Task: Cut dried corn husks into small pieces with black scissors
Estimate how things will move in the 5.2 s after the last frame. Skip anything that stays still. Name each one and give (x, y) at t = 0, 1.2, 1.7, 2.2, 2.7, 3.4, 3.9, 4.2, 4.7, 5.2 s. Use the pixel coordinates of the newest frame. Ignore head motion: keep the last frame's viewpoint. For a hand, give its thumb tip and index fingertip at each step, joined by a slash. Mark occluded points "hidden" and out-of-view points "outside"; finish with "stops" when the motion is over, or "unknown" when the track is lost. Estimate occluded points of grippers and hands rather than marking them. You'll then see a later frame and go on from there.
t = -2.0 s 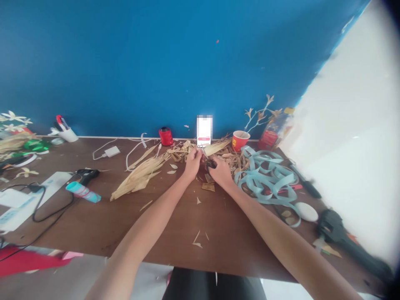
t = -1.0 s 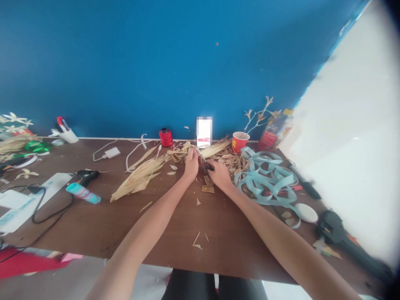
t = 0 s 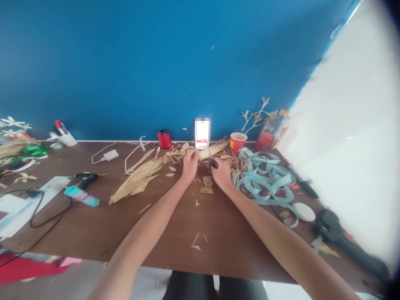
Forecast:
black scissors: (211, 159) (212, 159) (216, 158) (220, 157) (219, 157) (209, 161) stops
small dried corn husk piece: (198, 153) (202, 155) (208, 158) (212, 159) (212, 158) (201, 155) (201, 155) (201, 156) (200, 155) (195, 153)
left hand: (199, 151)/(201, 155) (203, 155)/(205, 152) (208, 160)/(209, 155) (211, 163)/(212, 164) (212, 162)/(210, 167) (201, 153)/(202, 155) (202, 154)/(203, 156) (202, 154)/(203, 157) (201, 152)/(201, 155) (197, 151)/(197, 152)
right hand: (212, 165)/(209, 164) (211, 166)/(209, 161) (214, 163)/(216, 154) (217, 161)/(220, 153) (215, 161)/(218, 153) (209, 168)/(206, 162) stops

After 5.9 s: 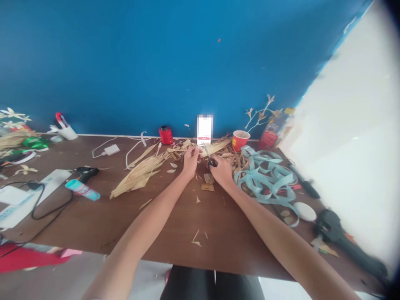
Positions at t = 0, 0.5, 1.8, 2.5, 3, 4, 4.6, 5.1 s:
black scissors: (211, 159) (211, 158) (219, 157) (221, 156) stops
small dried corn husk piece: (199, 149) (202, 151) (212, 156) stops
left hand: (199, 147)/(200, 151) (204, 150)/(203, 152) (208, 158)/(209, 166) (210, 160)/(212, 167) (213, 157)/(212, 166) (214, 160)/(214, 165) (212, 157)/(210, 157) (211, 156)/(212, 158)
right hand: (212, 165)/(208, 161) (211, 164)/(207, 160) (215, 159)/(217, 151) (219, 160)/(220, 151) (218, 160)/(219, 152) (218, 159)/(220, 151) stops

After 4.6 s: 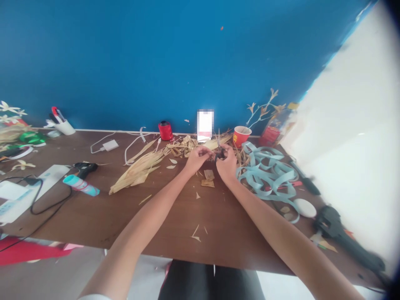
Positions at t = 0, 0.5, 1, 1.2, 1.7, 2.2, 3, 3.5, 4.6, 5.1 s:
black scissors: (220, 152) (223, 151) (224, 151) (222, 151) (221, 152) (215, 153) (209, 156) stops
small dried corn husk piece: (211, 152) (213, 152) (215, 153) (214, 153) (213, 152) (202, 148) (200, 147) stops
left hand: (213, 153)/(210, 153) (211, 152)/(212, 154) (214, 156)/(215, 159) (214, 162)/(213, 165) (214, 153)/(215, 157) (204, 147)/(203, 148) (202, 144)/(201, 149) stops
right hand: (216, 155)/(221, 146) (218, 155)/(222, 146) (220, 154)/(224, 146) (220, 156)/(221, 147) (220, 157)/(220, 147) (212, 158)/(211, 154) (210, 162)/(206, 157) stops

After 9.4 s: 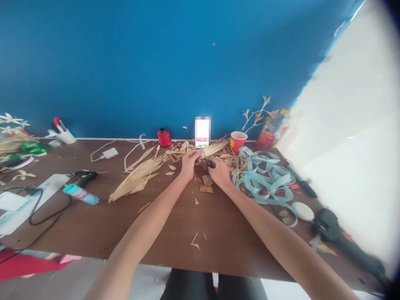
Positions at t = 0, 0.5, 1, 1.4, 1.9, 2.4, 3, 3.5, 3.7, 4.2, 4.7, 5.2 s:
black scissors: (208, 162) (206, 162) (205, 163) (205, 163) (211, 159) (213, 159) (217, 156) stops
small dried corn husk piece: (199, 153) (197, 153) (197, 153) (196, 153) (202, 154) (206, 156) (209, 157) (208, 159) (209, 158) (209, 157) (209, 156) (205, 155)
left hand: (201, 152)/(201, 154) (198, 153)/(197, 156) (199, 154)/(198, 157) (198, 154)/(197, 157) (203, 154)/(203, 156) (207, 156)/(207, 157) (210, 158)/(210, 160) (212, 163)/(212, 160) (212, 162)/(212, 158) (209, 157)/(209, 160) (211, 158)/(210, 160) (207, 155)/(205, 159)
right hand: (209, 167)/(205, 161) (206, 168)/(204, 162) (208, 168)/(203, 163) (208, 169)/(203, 164) (211, 164)/(208, 159) (211, 163)/(209, 156) (215, 162)/(216, 151) (215, 163)/(217, 152) (214, 161)/(217, 152) (213, 161)/(218, 151) stops

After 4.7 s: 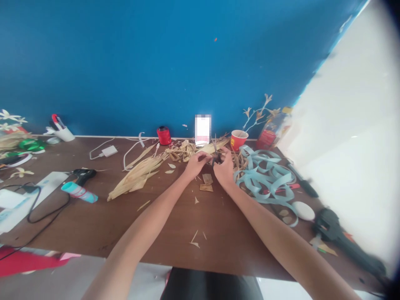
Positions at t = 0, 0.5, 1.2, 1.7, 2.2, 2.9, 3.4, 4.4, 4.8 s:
left hand: (211, 157)/(210, 159) (208, 154)/(206, 158) (210, 157)/(210, 160) (207, 157)/(209, 158) (204, 153)/(205, 155) (209, 155)/(210, 156) (209, 155)/(210, 157) (207, 154)/(207, 155) (209, 157)/(207, 156)

